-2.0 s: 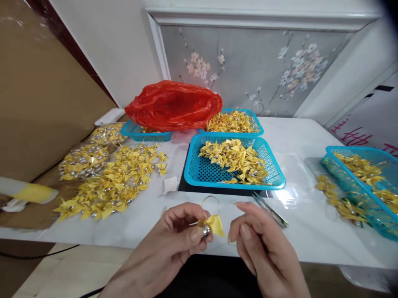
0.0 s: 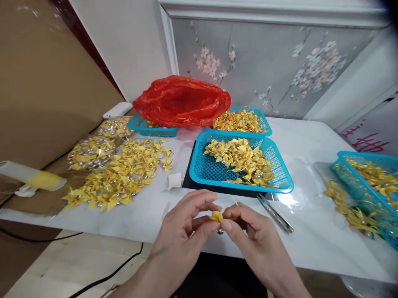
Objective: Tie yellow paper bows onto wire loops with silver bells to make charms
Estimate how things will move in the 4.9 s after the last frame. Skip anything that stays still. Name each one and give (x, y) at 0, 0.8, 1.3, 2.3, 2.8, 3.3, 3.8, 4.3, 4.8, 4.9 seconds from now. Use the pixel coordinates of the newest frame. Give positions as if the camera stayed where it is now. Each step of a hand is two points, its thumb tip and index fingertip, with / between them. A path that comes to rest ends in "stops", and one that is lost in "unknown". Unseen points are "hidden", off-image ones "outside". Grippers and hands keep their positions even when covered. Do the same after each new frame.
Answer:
yellow bow charm with silver bell and gold loop: (218, 219) (226, 215) (221, 209) (224, 224) (225, 219) (225, 220) (221, 222) (220, 228) (221, 223) (218, 222)
left hand: (221, 218)/(218, 198) (225, 217)/(216, 229) (232, 227)/(226, 232) (225, 212)/(221, 225) (227, 214)/(218, 234) (215, 219)/(213, 222) (222, 210)/(215, 234) (219, 212)/(215, 205) (219, 210)/(215, 217) (221, 212)/(215, 212)
right hand: (224, 217)/(221, 228) (233, 208)/(228, 224) (227, 201)/(222, 215) (228, 213)/(228, 232) (231, 209)/(226, 224) (231, 207)/(228, 225) (226, 210)/(226, 232) (220, 210)/(223, 229) (225, 223)/(224, 234) (225, 223)/(222, 236)

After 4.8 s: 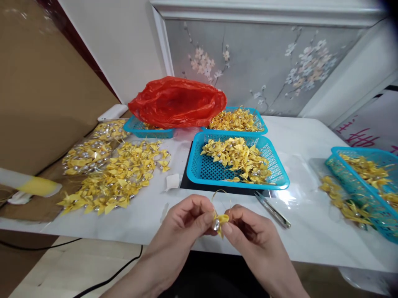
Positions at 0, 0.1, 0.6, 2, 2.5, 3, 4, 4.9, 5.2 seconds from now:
yellow bow charm with silver bell and gold loop: (219, 222) (216, 221) (212, 215) (216, 232) (221, 218) (218, 220) (192, 204) (174, 208) (204, 214)
left hand: (217, 210)/(213, 217) (218, 212)/(213, 211) (219, 214)/(212, 206) (213, 222)/(218, 225) (214, 219)/(217, 216) (211, 220)/(218, 219) (202, 215)/(190, 198) (195, 217)/(183, 204) (202, 221)/(195, 206)
right hand: (223, 222)/(222, 233) (223, 222)/(220, 235) (217, 224)/(211, 230) (228, 224)/(228, 241) (225, 230)/(220, 228) (221, 225)/(213, 235) (229, 220)/(216, 224) (226, 222)/(206, 254) (235, 223)/(215, 231)

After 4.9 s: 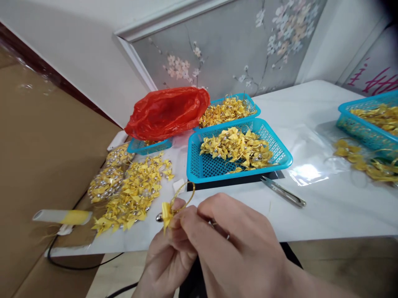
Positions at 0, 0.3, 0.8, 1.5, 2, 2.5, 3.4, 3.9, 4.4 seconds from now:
yellow bow charm with silver bell and gold loop: (167, 214) (192, 215) (205, 213) (210, 213) (212, 213) (215, 217) (217, 218) (218, 220) (220, 221)
left hand: (187, 219)/(177, 209) (188, 222)/(185, 209) (198, 214)/(199, 218) (199, 214)/(200, 216) (202, 214)/(205, 217) (207, 222)/(209, 225) (208, 222)/(209, 225) (210, 224)/(209, 231) (212, 223)/(212, 228)
right hand: (195, 221)/(191, 252) (213, 218)/(202, 229) (221, 217)/(213, 223) (224, 214)/(210, 216) (227, 216)/(214, 219) (223, 217)/(216, 224) (224, 220)/(213, 221) (226, 223)/(214, 223) (224, 221)/(220, 227)

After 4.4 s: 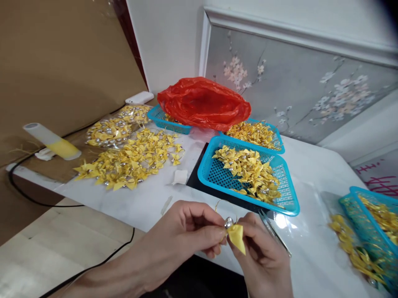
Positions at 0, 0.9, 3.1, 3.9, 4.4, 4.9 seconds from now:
yellow bow charm with silver bell and gold loop: (234, 233) (227, 224) (219, 223) (222, 225) (223, 226) (225, 223)
left hand: (234, 232)/(230, 236) (224, 208)/(227, 225) (214, 221)/(229, 218) (210, 220)/(222, 221) (210, 221)/(216, 224) (206, 219)/(219, 230)
right hand: (231, 233)/(227, 237) (232, 230)/(222, 230) (242, 240)/(227, 240) (246, 237)/(237, 242) unknown

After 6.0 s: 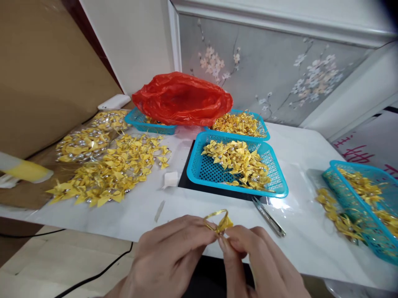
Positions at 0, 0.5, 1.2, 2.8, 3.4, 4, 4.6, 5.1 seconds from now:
yellow bow charm with silver bell and gold loop: (223, 226) (220, 232) (224, 268) (221, 250) (220, 244) (221, 243) (210, 230) (203, 233)
thin needle with thread: hidden hidden hidden hidden hidden hidden (240, 225) (303, 183)
left hand: (200, 232)/(222, 242) (199, 232)/(216, 247) (210, 251)/(218, 274) (216, 250)/(225, 260) (220, 241)/(219, 248) (211, 244)/(217, 244) (215, 240)/(214, 226) (211, 238)/(206, 237)

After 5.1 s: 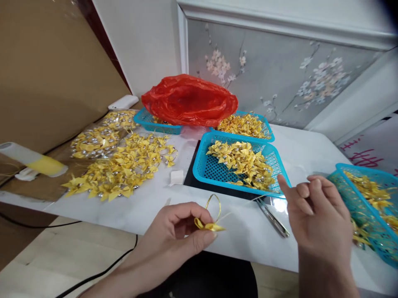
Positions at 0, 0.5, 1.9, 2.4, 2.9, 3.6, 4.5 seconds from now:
yellow bow charm with silver bell and gold loop: (210, 225) (205, 214) (205, 197) (210, 189) (213, 194) (205, 197) (213, 198)
left hand: (218, 230)/(212, 229) (216, 206)/(210, 216) (196, 200)/(206, 205) (208, 185)/(209, 198) (211, 193)/(206, 206) (204, 190)/(206, 201) (210, 198)/(213, 206)
right hand: (313, 179)/(312, 182) (249, 199)/(240, 191) unknown

